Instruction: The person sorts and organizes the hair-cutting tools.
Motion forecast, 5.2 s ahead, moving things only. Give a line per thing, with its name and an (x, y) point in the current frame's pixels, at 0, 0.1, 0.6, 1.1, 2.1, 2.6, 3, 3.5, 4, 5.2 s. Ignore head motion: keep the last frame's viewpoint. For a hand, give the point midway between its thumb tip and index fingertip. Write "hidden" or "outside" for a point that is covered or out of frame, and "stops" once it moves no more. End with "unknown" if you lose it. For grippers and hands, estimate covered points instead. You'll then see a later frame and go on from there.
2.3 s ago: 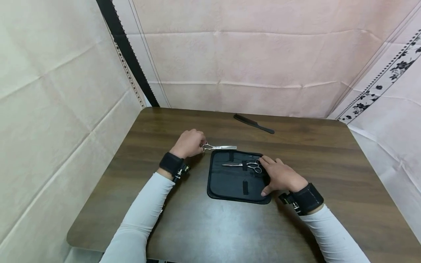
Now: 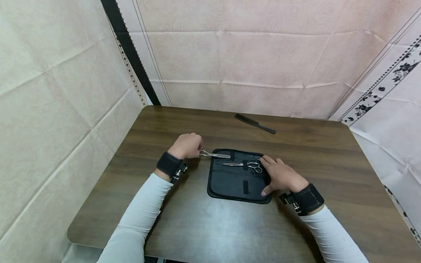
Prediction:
silver thinning scissors: (213, 155) (213, 155) (213, 154) (214, 154) (216, 155) (219, 155) (222, 155) (223, 155) (224, 156) (227, 156)
left hand: (197, 152) (197, 152) (197, 151) (197, 152) (201, 152) (202, 152) (205, 154) (207, 154) (208, 155) (210, 154)

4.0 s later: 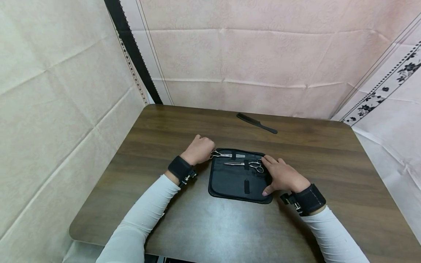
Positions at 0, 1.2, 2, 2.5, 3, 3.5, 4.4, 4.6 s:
silver thinning scissors: (226, 155) (228, 155) (229, 155) (229, 155) (230, 156) (233, 155) (236, 155) (236, 155)
left hand: (209, 154) (212, 153) (211, 154) (212, 154) (214, 155) (216, 155) (222, 156) (223, 156)

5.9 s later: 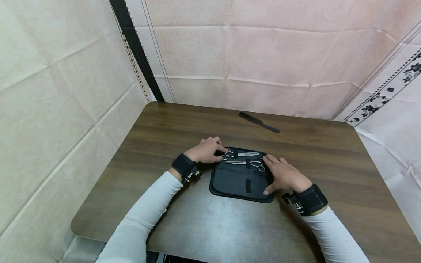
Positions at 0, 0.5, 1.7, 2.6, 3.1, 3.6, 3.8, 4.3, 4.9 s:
left hand: (225, 155) (222, 156) (223, 158) (220, 163) (219, 164) (219, 160) (220, 159) (219, 167) (219, 168)

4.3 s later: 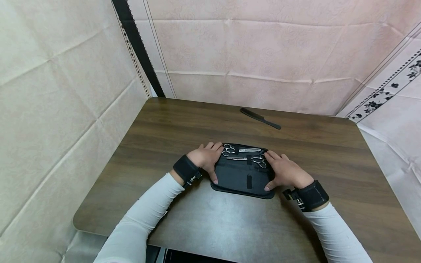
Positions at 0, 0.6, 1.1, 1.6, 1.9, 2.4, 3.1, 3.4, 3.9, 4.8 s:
black comb: (261, 118) (261, 118) (261, 118) (261, 118) (261, 118) (258, 119) (258, 119) (259, 119) (260, 123) (257, 132)
right hand: (263, 171) (262, 170) (262, 152) (261, 128) (262, 124) (269, 126) (268, 126) (268, 128) (267, 133) (267, 142)

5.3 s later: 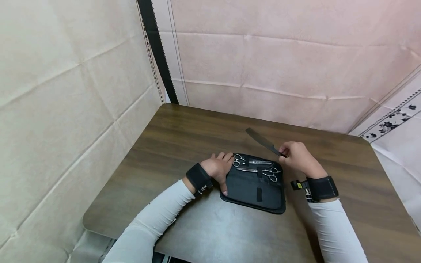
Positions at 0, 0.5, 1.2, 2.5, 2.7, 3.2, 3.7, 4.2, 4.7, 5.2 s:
black comb: (266, 144) (266, 148) (261, 155) (255, 167) (252, 167) (251, 167) (251, 167) (250, 165) (246, 167) (245, 168)
left hand: (230, 175) (230, 175) (231, 175) (238, 161) (241, 164) (238, 165) (237, 164) (233, 161) (227, 160) (226, 161)
right hand: (280, 156) (281, 161) (278, 166) (273, 172) (270, 172) (267, 173) (268, 173) (275, 174) (274, 180) (273, 183)

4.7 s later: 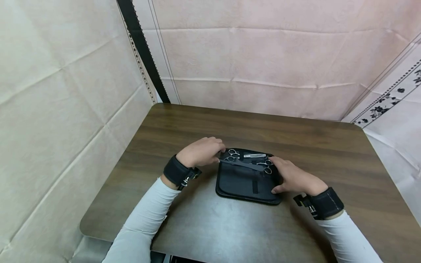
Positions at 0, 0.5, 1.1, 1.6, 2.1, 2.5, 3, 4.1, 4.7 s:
black comb: (239, 163) (238, 164) (234, 166) (230, 172) (228, 175) (227, 177) (229, 179) (232, 183) (236, 184)
left hand: (220, 157) (219, 158) (216, 160) (213, 163) (213, 166) (212, 168) (213, 172) (215, 176) (220, 178)

